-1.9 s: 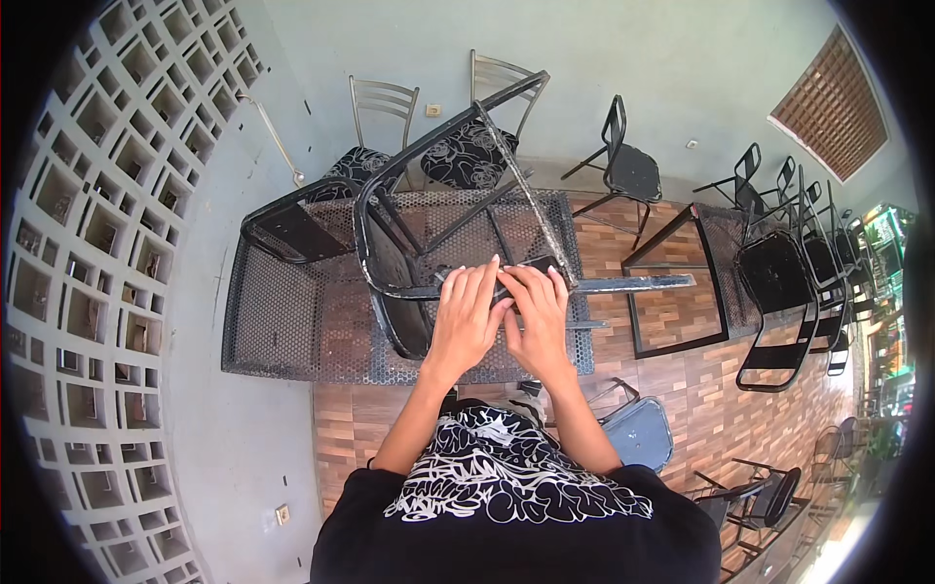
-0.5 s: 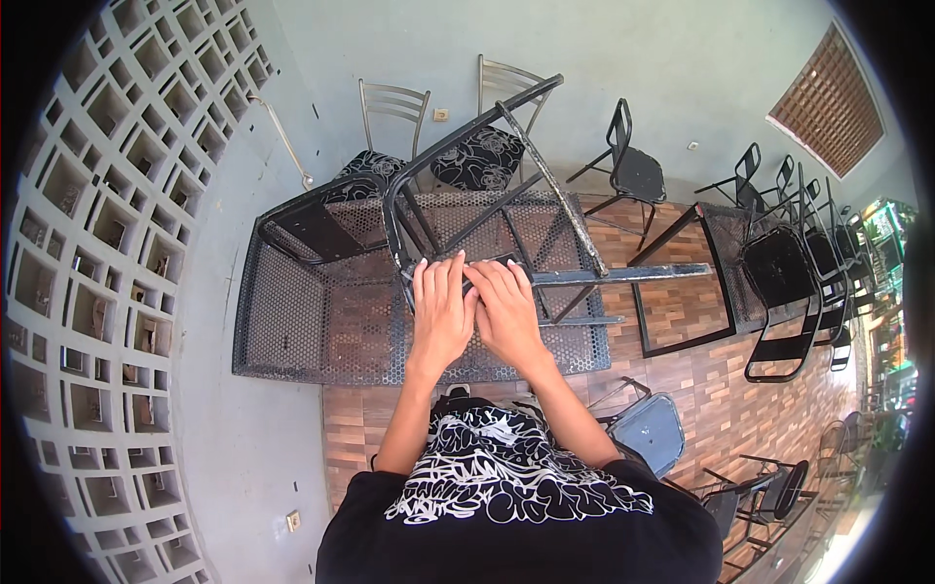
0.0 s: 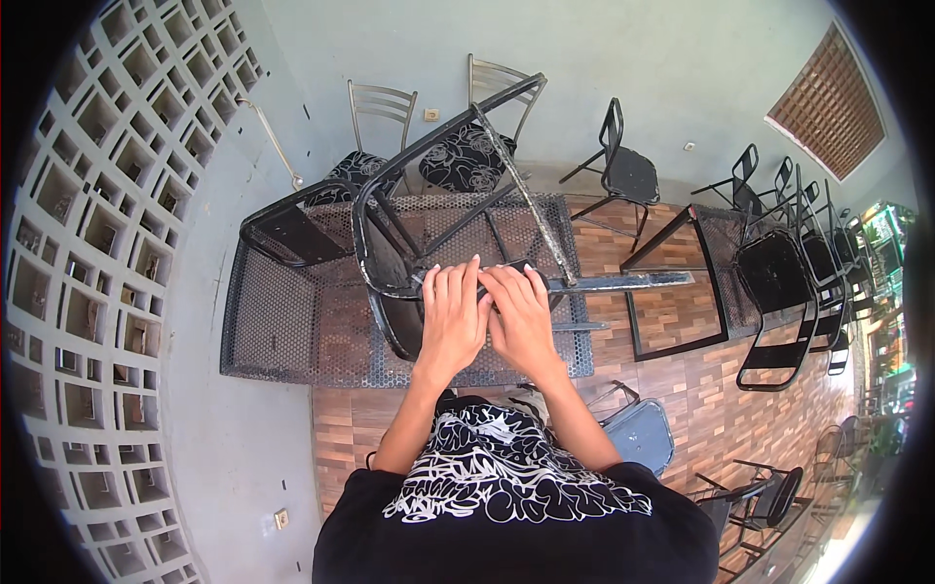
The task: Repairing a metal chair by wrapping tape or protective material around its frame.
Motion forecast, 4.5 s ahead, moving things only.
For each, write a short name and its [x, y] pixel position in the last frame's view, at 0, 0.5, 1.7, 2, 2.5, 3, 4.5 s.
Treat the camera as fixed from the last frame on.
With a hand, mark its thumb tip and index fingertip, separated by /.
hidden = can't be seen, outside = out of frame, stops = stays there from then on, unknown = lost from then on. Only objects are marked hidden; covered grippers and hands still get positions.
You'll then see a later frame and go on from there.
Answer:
black sanding block: [479, 280] [499, 281] [432, 283] [438, 282] [476, 281] [500, 279] [424, 283]
left hand: [487, 296]/[476, 257] [507, 299]/[495, 259] [441, 298]/[431, 260] [446, 297]/[434, 259] [482, 297]/[470, 258] [510, 296]/[493, 256] [433, 298]/[422, 260]
right hand: [492, 308]/[483, 272] [508, 310]/[502, 273] [446, 307]/[436, 273] [452, 308]/[441, 274] [490, 308]/[479, 272] [513, 306]/[503, 272] [435, 306]/[425, 274]

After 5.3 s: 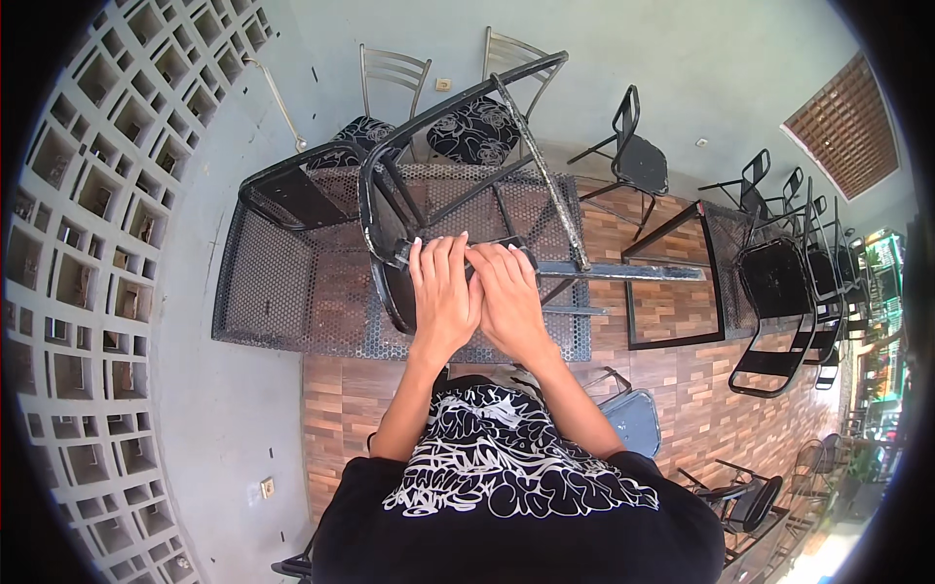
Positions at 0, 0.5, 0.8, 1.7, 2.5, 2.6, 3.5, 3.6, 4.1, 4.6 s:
black sanding block: [467, 255] [508, 257] [509, 257] [433, 252] [432, 253] [434, 253] [511, 256] [510, 256] [485, 257] [439, 256]
left hand: [478, 273]/[461, 233] [517, 275]/[505, 234] [516, 278]/[503, 235] [442, 273]/[428, 227] [443, 272]/[429, 231] [445, 271]/[431, 229] [520, 274]/[509, 233] [519, 275]/[509, 234] [491, 277]/[481, 234] [446, 275]/[438, 233]
right hand: [477, 283]/[471, 247] [516, 287]/[513, 249] [515, 286]/[511, 250] [443, 280]/[435, 244] [442, 279]/[434, 246] [445, 279]/[437, 246] [515, 282]/[515, 249] [512, 283]/[514, 248] [485, 282]/[486, 246] [441, 282]/[442, 245]

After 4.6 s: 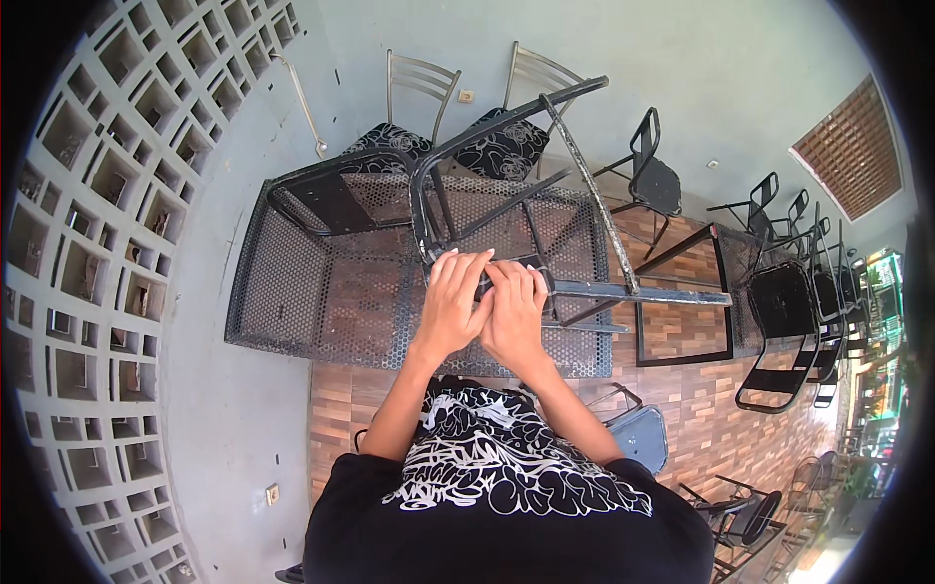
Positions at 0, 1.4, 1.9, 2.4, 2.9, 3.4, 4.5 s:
black sanding block: [488, 272] [555, 279] [545, 277] [491, 271] [476, 268] [484, 270] [555, 278]
left hand: [493, 291]/[489, 249] [557, 296]/[555, 258] [548, 298]/[545, 256] [497, 292]/[492, 252] [480, 288]/[476, 249] [493, 289]/[483, 250] [558, 296]/[553, 255]
right hand: [487, 297]/[491, 261] [555, 307]/[557, 271] [543, 302]/[547, 268] [490, 298]/[495, 262] [477, 294]/[478, 260] [489, 298]/[488, 262] [555, 306]/[559, 270]

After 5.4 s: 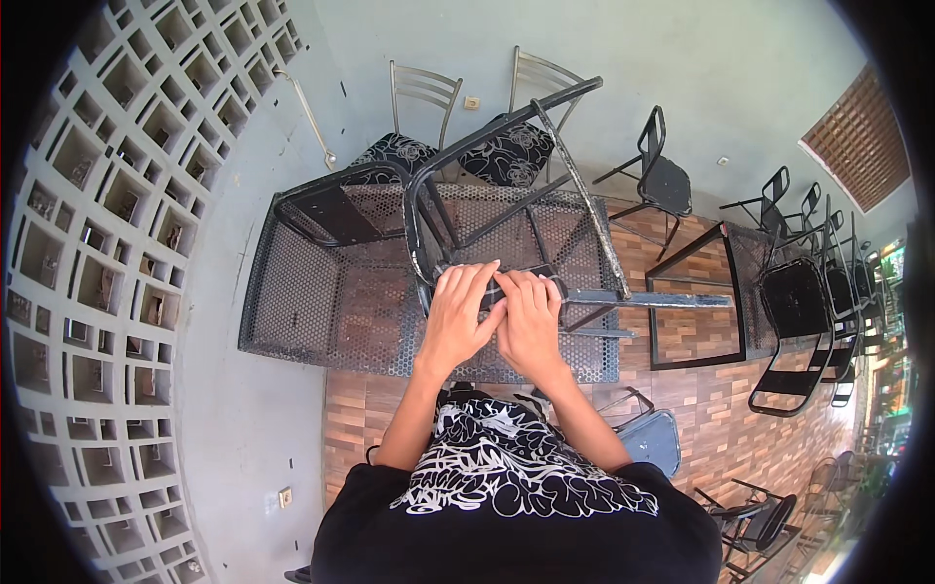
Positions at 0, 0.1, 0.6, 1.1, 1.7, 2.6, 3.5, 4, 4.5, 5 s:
black sanding block: [497, 283] [489, 282] [470, 279] [495, 284] [550, 285] [513, 285] [476, 282] [496, 285] [549, 287] [552, 286]
left hand: [504, 303]/[495, 260] [497, 302]/[487, 259] [479, 301]/[464, 253] [504, 304]/[486, 262] [559, 308]/[545, 266] [522, 304]/[509, 265] [482, 300]/[471, 263] [503, 301]/[491, 264] [555, 304]/[545, 266] [559, 305]/[547, 267]
right hand: [504, 309]/[501, 272] [496, 309]/[493, 271] [475, 309]/[474, 272] [501, 311]/[497, 276] [554, 317]/[556, 278] [518, 308]/[518, 273] [480, 308]/[477, 273] [503, 311]/[499, 274] [552, 313]/[552, 278] [555, 310]/[556, 277]

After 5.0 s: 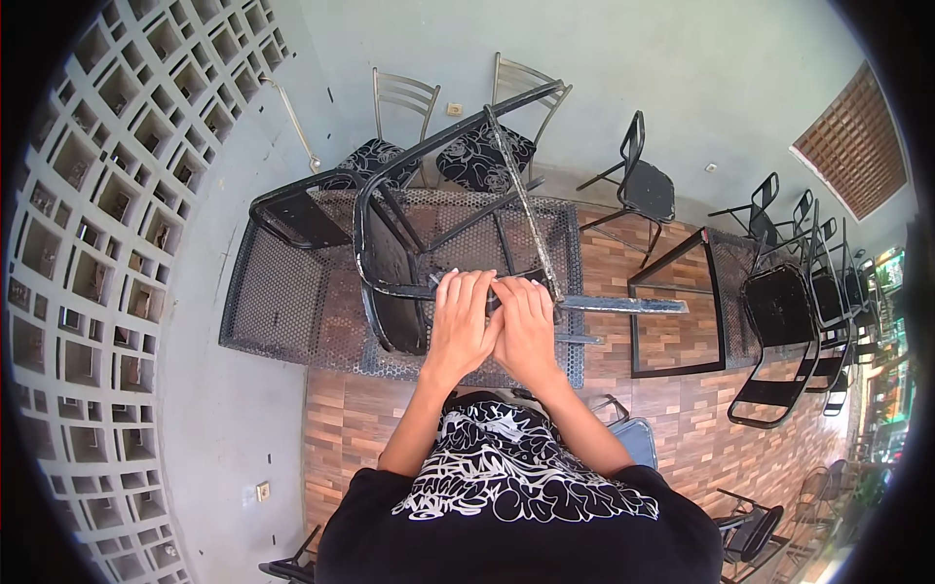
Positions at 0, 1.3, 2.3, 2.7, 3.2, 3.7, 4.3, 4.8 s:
black sanding block: [494, 289] [419, 283] [468, 288] [492, 290] [493, 291] [454, 288] [417, 286] [436, 289]
left hand: [502, 309]/[489, 270] [424, 302]/[415, 267] [475, 304]/[461, 270] [499, 308]/[490, 273] [499, 312]/[489, 275] [460, 310]/[451, 272] [423, 305]/[416, 271] [446, 305]/[433, 269]
right hand: [498, 313]/[496, 280] [425, 308]/[420, 274] [473, 313]/[469, 281] [495, 319]/[495, 284] [493, 315]/[494, 282] unknown

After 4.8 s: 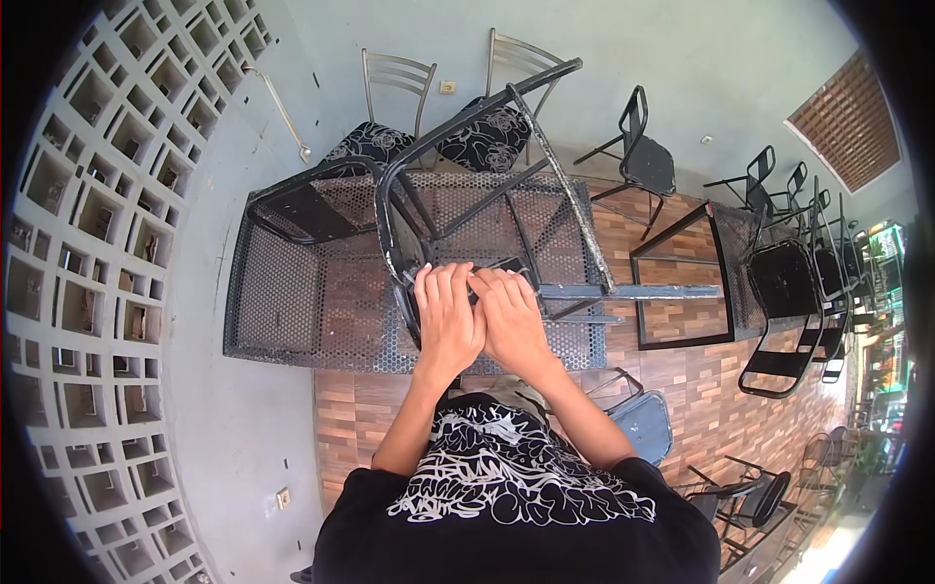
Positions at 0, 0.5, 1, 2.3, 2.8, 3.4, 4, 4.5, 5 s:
black sanding block: [472, 282] [529, 280] [529, 279] [451, 277] [464, 280] [529, 280] [531, 281] [490, 278] [451, 279]
left hand: [482, 298]/[467, 261] [538, 298]/[523, 263] [536, 300]/[524, 265] [459, 293]/[447, 260] [472, 294]/[456, 260] [534, 298]/[525, 263] [536, 299]/[527, 264] [493, 296]/[482, 263] [457, 296]/[449, 264]
right hand: [478, 308]/[473, 272] [533, 308]/[530, 273] [535, 306]/[532, 273] [459, 302]/[451, 268] [471, 304]/[462, 272] [533, 309]/[531, 275] [537, 305]/[535, 275] [492, 303]/[492, 270] [456, 303]/[452, 272]

